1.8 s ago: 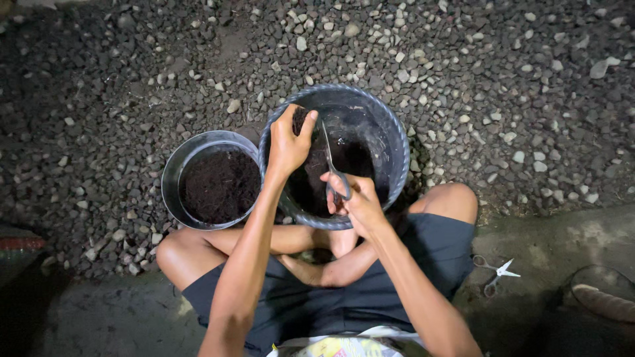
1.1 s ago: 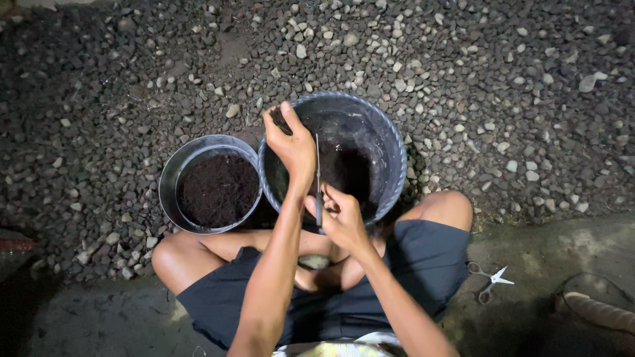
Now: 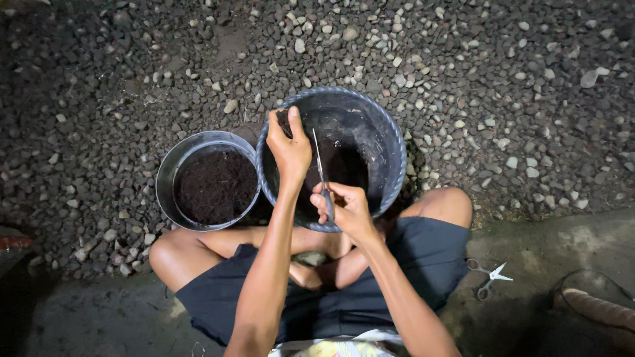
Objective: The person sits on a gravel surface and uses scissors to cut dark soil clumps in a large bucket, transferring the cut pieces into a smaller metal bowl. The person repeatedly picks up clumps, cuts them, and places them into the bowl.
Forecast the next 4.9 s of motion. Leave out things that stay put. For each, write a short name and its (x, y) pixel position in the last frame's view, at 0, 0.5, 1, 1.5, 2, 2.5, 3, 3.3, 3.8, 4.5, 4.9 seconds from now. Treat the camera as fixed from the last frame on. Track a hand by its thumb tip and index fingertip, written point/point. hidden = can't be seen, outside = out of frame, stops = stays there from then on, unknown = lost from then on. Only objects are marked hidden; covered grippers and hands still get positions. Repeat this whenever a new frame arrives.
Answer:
long scissors with dark handles: (322, 176) (326, 171) (328, 167) (331, 165) (339, 169) (323, 169) (325, 174) (328, 170) (333, 166) (330, 166) (335, 183)
dark fibrous soil clump: (284, 121) (295, 122) (301, 122) (306, 126) (290, 130) (293, 135) (287, 148) (297, 155) (303, 156) (289, 154) (286, 154)
left hand: (293, 108)/(291, 113) (306, 113)/(302, 121) (313, 115)/(306, 121) (317, 120)/(307, 123) (279, 113)/(281, 110) (299, 132)/(285, 131) (307, 140)/(294, 137) (315, 146)/(306, 152) (315, 157)/(311, 152) (308, 155)/(300, 155) (298, 153)/(295, 151)
right hand: (313, 199)/(314, 194) (318, 190)/(316, 190) (319, 185)/(320, 187) (319, 182)/(323, 187) (321, 186)/(322, 185) (308, 192)/(321, 196) (313, 193)/(320, 195) (316, 188)/(321, 190) (319, 184)/(325, 184) (323, 188)/(331, 187) (328, 208)/(331, 193)

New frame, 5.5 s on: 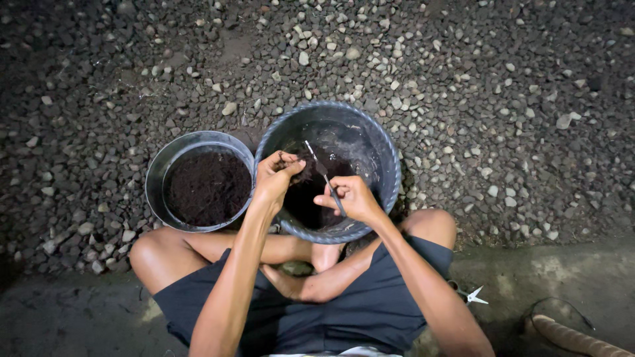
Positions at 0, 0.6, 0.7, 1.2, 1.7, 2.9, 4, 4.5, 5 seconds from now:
long scissors with dark handles: (325, 178) (323, 189) (322, 188) (321, 183) (322, 183) (325, 191) (342, 173) (385, 166) (378, 156)
left hand: (303, 164)/(296, 162) (306, 169)/(302, 170) (307, 172)/(303, 173) (306, 167)/(302, 167) (306, 170)/(303, 171) (312, 163)/(309, 158) (305, 160)/(304, 155) (319, 173)/(318, 161) (336, 172)/(333, 163)
right hand: (317, 200)/(325, 199) (315, 214)/(320, 200) (314, 214)/(322, 202) (313, 208)/(327, 202) (316, 206)/(326, 204) (312, 207)/(317, 203) (333, 197)/(343, 183) (388, 201)/(393, 166) (378, 188)/(385, 163)

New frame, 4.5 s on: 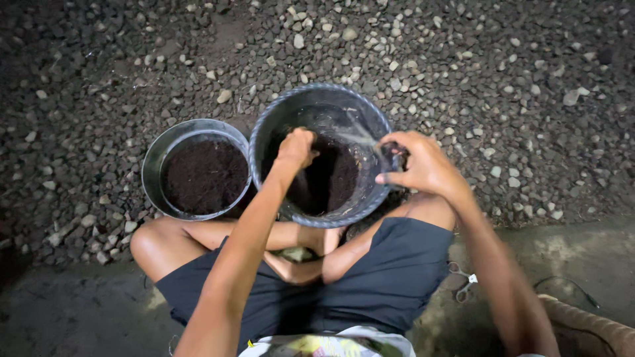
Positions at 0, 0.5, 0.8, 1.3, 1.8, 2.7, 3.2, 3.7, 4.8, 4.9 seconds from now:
long scissors with dark handles: (375, 145) (368, 134) (361, 144) (321, 163) (318, 165) (353, 153) (335, 156) (334, 158) (315, 172) (321, 167)
dark soil clump with stringy roots: hidden hidden hidden hidden hidden hidden hidden (198, 163) (295, 108) (304, 116)
left hand: (314, 156)/(312, 143) (332, 154)/(329, 145) (327, 141)/(329, 138) (303, 135)/(302, 134) (299, 143)/(296, 144) (220, 206)/(203, 167) (212, 181)/(181, 141) (203, 167)/(189, 153) (291, 107)/(292, 124) (305, 114)/(304, 130)
right hand: (379, 181)/(384, 144) (369, 168)/(376, 142) (361, 171)/(361, 150) (319, 185)/(322, 172) (313, 184)/(313, 176) (354, 182)/(356, 155) (338, 186)/(343, 158) (337, 188)/(344, 161) (308, 196)/(307, 179) (314, 186)/(311, 180)

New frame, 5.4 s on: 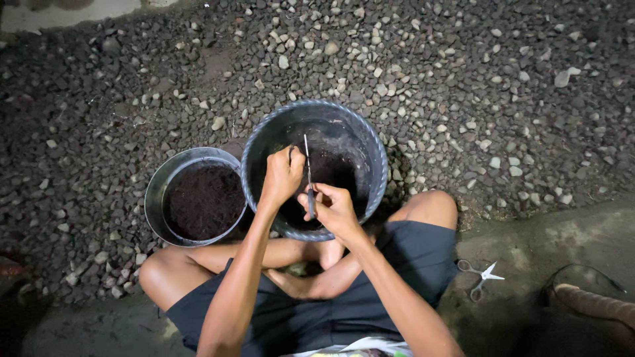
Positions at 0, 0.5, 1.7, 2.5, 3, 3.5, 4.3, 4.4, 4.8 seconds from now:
long scissors with dark handles: (310, 178) (303, 176) (320, 187) (323, 183) (312, 181) (312, 188) (308, 183) stops
dark soil clump with stringy roots: (294, 152) (286, 158) (290, 168) (285, 164) (290, 164) (288, 156) (290, 164) (289, 168) (290, 170)
left hand: (297, 150)/(297, 160) (288, 157)/(287, 167) (293, 164)/(284, 180) (283, 150)/(285, 168) (288, 156)/(291, 174) (281, 143)/(284, 152) (291, 162)/(300, 167) (293, 166)/(300, 166) (298, 170)/(303, 168)
right hand: (301, 197)/(302, 195) (298, 193)/(297, 197) (312, 203)/(315, 203) (312, 199)/(316, 202) (305, 198)/(312, 201) (297, 204)/(306, 205) (302, 206)/(318, 205) (303, 204)/(319, 203) (300, 199)/(309, 198)

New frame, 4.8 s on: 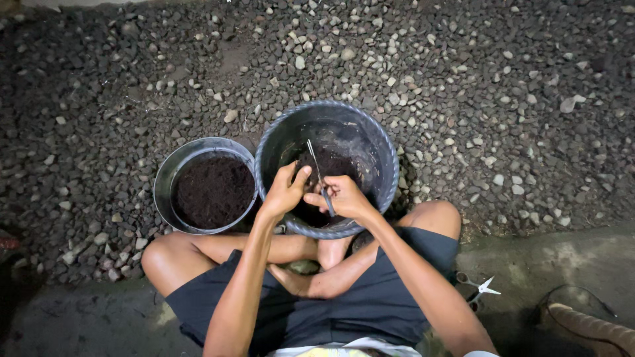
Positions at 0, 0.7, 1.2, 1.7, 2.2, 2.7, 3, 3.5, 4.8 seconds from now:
dark soil clump with stringy roots: (301, 169) (289, 160) (293, 164) (301, 176) (299, 174) (301, 175) (300, 172) (302, 173) (293, 167)
left hand: (308, 169)/(313, 168) (296, 152)/(293, 152) (302, 158)/(299, 161) (309, 177)/(304, 189) (307, 175)/(302, 188) (309, 175)/(311, 183) (308, 172)/(310, 181) (310, 174)/(304, 185) (303, 168)/(299, 168)
right hand: (309, 197)/(317, 198) (301, 204)/(305, 203) (308, 190)/(311, 196) (319, 212)/(319, 201) (318, 212)/(327, 209) (318, 210)/(324, 203) (321, 206)/(330, 205) (325, 206)/(333, 204) (306, 203)/(314, 197)

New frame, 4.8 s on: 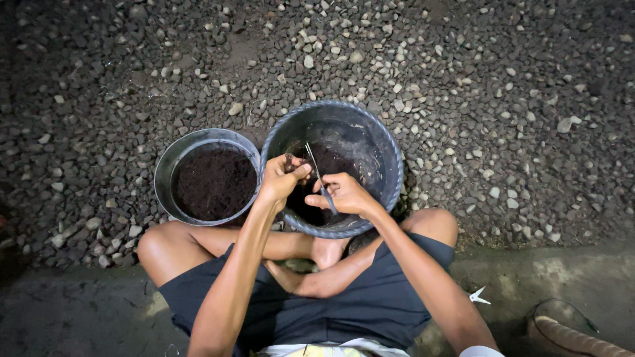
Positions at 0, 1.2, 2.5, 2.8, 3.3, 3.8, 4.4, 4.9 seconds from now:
left hand: (307, 166)/(303, 166) (306, 168)/(300, 166) (308, 163)/(306, 161) (302, 161)/(307, 154) (303, 157)/(309, 149) (314, 158)/(313, 154) (309, 155)/(307, 156) (308, 153)/(309, 156)
right hand: (310, 201)/(317, 196) (321, 209)/(333, 205) (318, 197)/(325, 200) (320, 195)/(326, 196) (317, 194)/(328, 197) (315, 198)/(332, 191) (312, 201)/(330, 188) (316, 196)/(328, 183)

